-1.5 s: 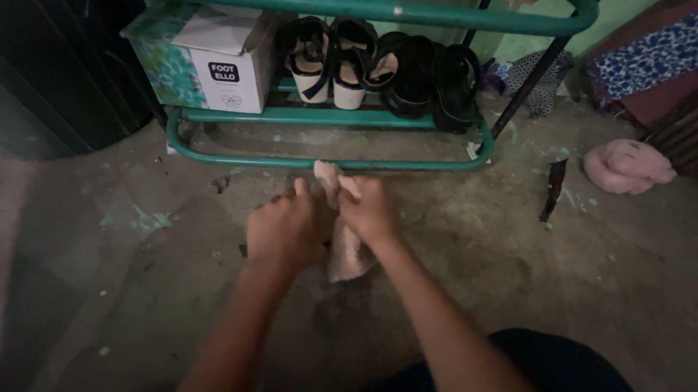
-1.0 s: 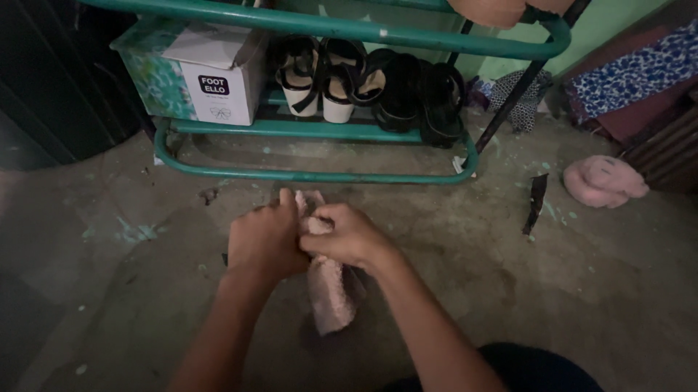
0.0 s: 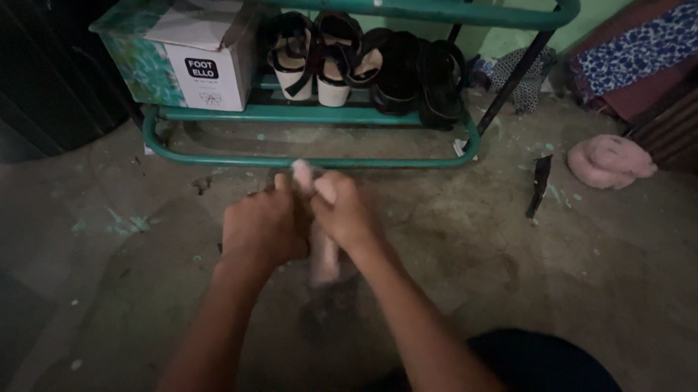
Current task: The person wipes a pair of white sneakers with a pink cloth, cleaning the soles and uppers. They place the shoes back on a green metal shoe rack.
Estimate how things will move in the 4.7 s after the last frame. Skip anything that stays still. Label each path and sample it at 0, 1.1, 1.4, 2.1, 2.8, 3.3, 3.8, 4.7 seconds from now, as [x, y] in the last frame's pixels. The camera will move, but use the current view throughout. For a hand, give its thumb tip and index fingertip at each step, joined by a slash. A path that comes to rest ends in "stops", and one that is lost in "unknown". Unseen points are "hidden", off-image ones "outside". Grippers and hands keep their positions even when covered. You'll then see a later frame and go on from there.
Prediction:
pink cloth: [322, 234] [321, 254] [332, 232] [293, 235] [321, 233] [282, 209] [302, 227] [309, 179]
white patterned sneaker: hidden hidden [307, 214] [301, 219] [295, 223] [274, 220] [275, 214] [288, 206]
left hand: [303, 235]/[283, 198] [298, 239]/[276, 198] [304, 244]/[279, 198] [283, 233]/[271, 190] [296, 240]/[269, 192] [286, 232]/[251, 199] [287, 232]/[257, 212] [306, 232]/[284, 175]
right hand: [314, 197]/[317, 190] [306, 219]/[307, 216] [329, 197]/[336, 198] [272, 206]/[272, 191] [299, 200]/[306, 185] [284, 206]/[285, 187] [294, 203]/[297, 182] [301, 183]/[307, 174]

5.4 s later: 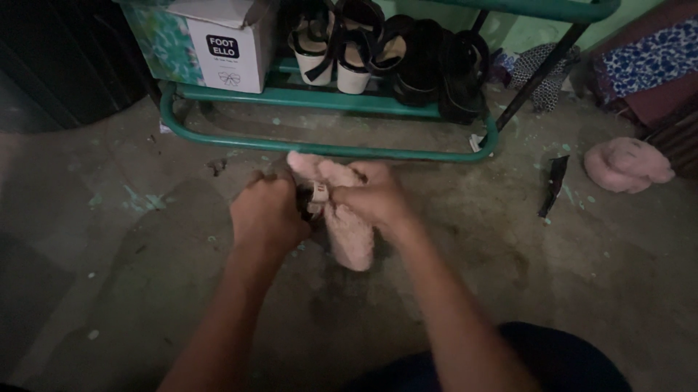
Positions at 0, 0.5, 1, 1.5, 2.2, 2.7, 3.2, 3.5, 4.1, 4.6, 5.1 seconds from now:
pink cloth: [340, 215] [340, 223] [331, 214] [342, 218] [324, 207] [330, 245] [374, 221] [325, 180] [346, 221] [330, 182] [326, 171]
white patterned sneaker: [306, 203] [308, 205] [303, 203] [304, 203] [303, 204] [310, 203] [317, 202] [304, 214] [313, 224] stops
left hand: [314, 221]/[289, 198] [307, 221]/[288, 201] [314, 215]/[297, 199] [304, 220]/[293, 206] [313, 214]/[299, 198] [311, 220]/[296, 195] [323, 220]/[297, 200] [319, 218]/[300, 191] [330, 217]/[300, 217] [322, 204]/[294, 167] [325, 234]/[289, 195]
right hand: [332, 194]/[335, 185] [330, 204]/[330, 202] [317, 186]/[328, 172] [319, 177]/[312, 162] [305, 177]/[306, 170] [317, 224]/[324, 192] [381, 190]/[383, 183] [304, 186]/[314, 165] [325, 194]/[332, 175] [313, 189]/[317, 179] [313, 175]/[324, 154]

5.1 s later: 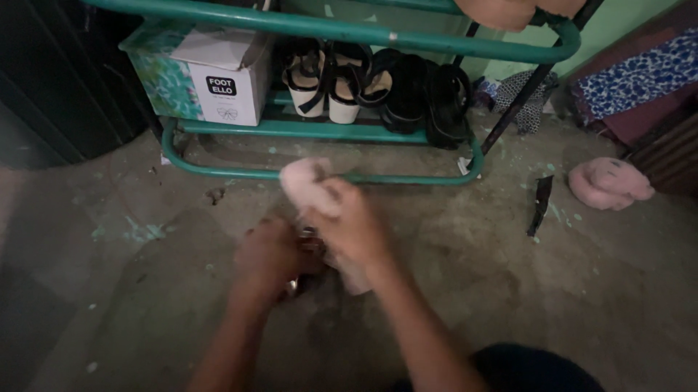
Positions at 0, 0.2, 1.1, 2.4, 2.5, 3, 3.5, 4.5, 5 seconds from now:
pink cloth: [318, 205] [305, 218] [350, 208] [348, 257] [347, 253] [344, 249] [345, 252] [321, 274] [330, 255]
white patterned sneaker: [305, 250] [296, 279] hidden [320, 234] [322, 232] [319, 230] [318, 234] [305, 232] [299, 231]
left hand: [319, 265]/[284, 227] [316, 264]/[296, 236] [327, 235]/[319, 200] [321, 248]/[305, 218] [327, 249]/[306, 218] [319, 250]/[300, 221] [319, 257]/[298, 219] [288, 251]/[257, 210] [288, 245]/[258, 196]
right hand: [306, 210]/[317, 188] [292, 220]/[297, 201] [346, 203]/[358, 193] [326, 221]/[331, 218] [329, 214]/[333, 213] [324, 214]/[332, 215] [327, 215]/[333, 216] [287, 237]/[286, 229] [314, 215]/[321, 219]

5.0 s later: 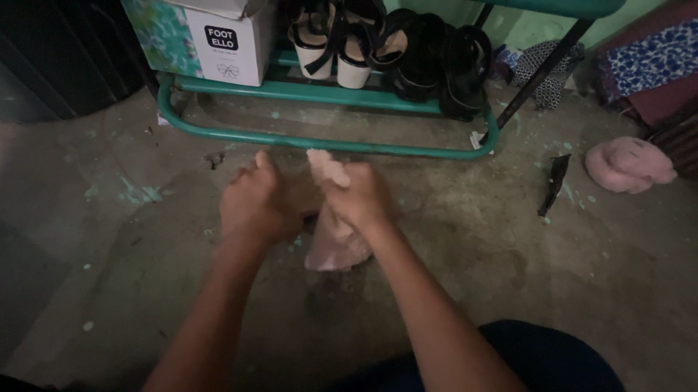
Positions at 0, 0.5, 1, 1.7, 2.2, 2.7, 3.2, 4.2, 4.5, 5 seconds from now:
pink cloth: [335, 223] [342, 219] [312, 170] [289, 192] [355, 187] [333, 186] [327, 208] [314, 220] [307, 224] [306, 223]
white patterned sneaker: [303, 196] [304, 194] [284, 185] [288, 213] [296, 185] [298, 178] [298, 184] [272, 209] [274, 190] [266, 199]
left hand: [290, 211]/[260, 157] [309, 212]/[269, 170] [299, 219]/[264, 162] [296, 209]/[261, 166] [283, 213]/[251, 176] [295, 201]/[257, 161] [300, 193]/[280, 169] [298, 201]/[279, 210] [288, 202]/[272, 196] [286, 195]/[272, 190]
right hand: [319, 180]/[326, 185] [332, 182]/[335, 187] [299, 155]/[305, 142] [288, 206]/[286, 176] [349, 168]/[355, 149] [320, 155]/[332, 148] [319, 163]/[322, 162] [304, 175]/[303, 174] [311, 187]/[320, 180] [301, 186]/[307, 181]

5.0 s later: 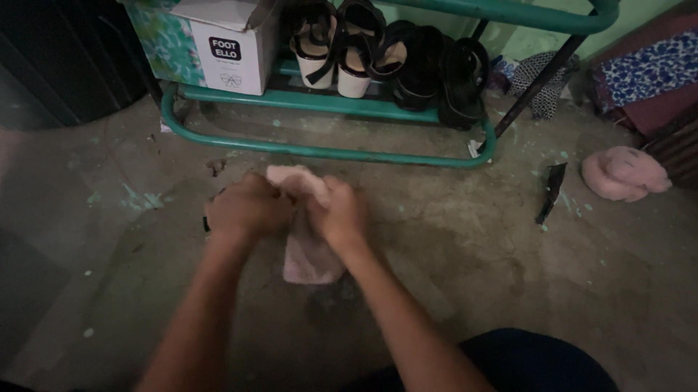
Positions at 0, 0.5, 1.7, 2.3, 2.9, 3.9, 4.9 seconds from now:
pink cloth: [306, 229] [306, 220] [313, 151] [311, 214] [294, 168] [358, 199] [347, 211]
white patterned sneaker: [267, 205] [275, 194] [271, 157] [274, 197] [264, 179] [307, 153] [279, 176]
left hand: [287, 201]/[273, 196] [292, 196]/[271, 199] [305, 185]/[304, 184] [275, 173]/[256, 189] [280, 177]/[272, 179] [323, 173]/[312, 184] [220, 139]/[265, 154]
right hand: [302, 192]/[307, 188] [303, 184]/[311, 182] [317, 148]/[326, 132] [311, 195]/[320, 180] [294, 165]/[311, 143] [357, 151]/[352, 154] [323, 179]/[323, 186]

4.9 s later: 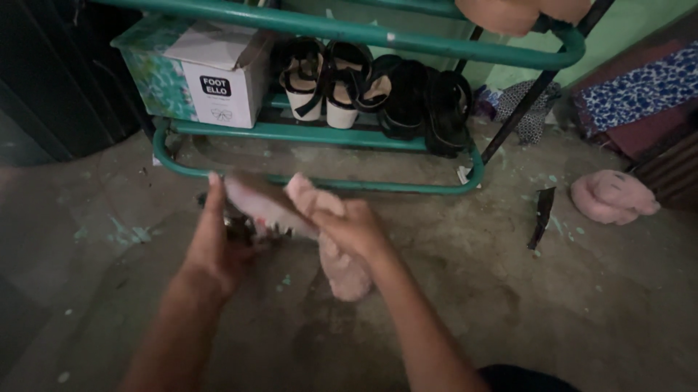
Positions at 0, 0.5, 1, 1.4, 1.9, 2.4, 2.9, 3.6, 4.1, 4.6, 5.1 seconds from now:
pink cloth: [336, 242] [286, 205] [329, 241] [328, 211] [301, 183] [273, 182] [272, 186] [301, 198] [317, 205] [307, 202] [303, 239]
white patterned sneaker: [267, 210] [267, 219] [272, 204] [282, 214] [282, 212] [274, 214] [272, 220] [279, 216] [292, 220] [282, 229] [267, 235]
left hand: [208, 177]/[254, 188] [248, 193]/[269, 189] [224, 184]/[229, 182] [253, 182]/[246, 188] [254, 191]/[247, 198] [248, 193]/[237, 211] [249, 201]/[248, 212] [250, 208]/[250, 209] [274, 187]/[261, 181] [271, 196]/[260, 183] [268, 198]/[259, 182]
right hand: [311, 211]/[312, 217] [276, 185]/[286, 174] [313, 197]/[318, 199] [317, 187]/[316, 185] [298, 188]/[304, 172] [268, 187]/[270, 173] [277, 193]/[276, 185] [298, 195]/[298, 189] [304, 178]/[303, 177] [298, 201]/[300, 181] [281, 212]/[283, 206]

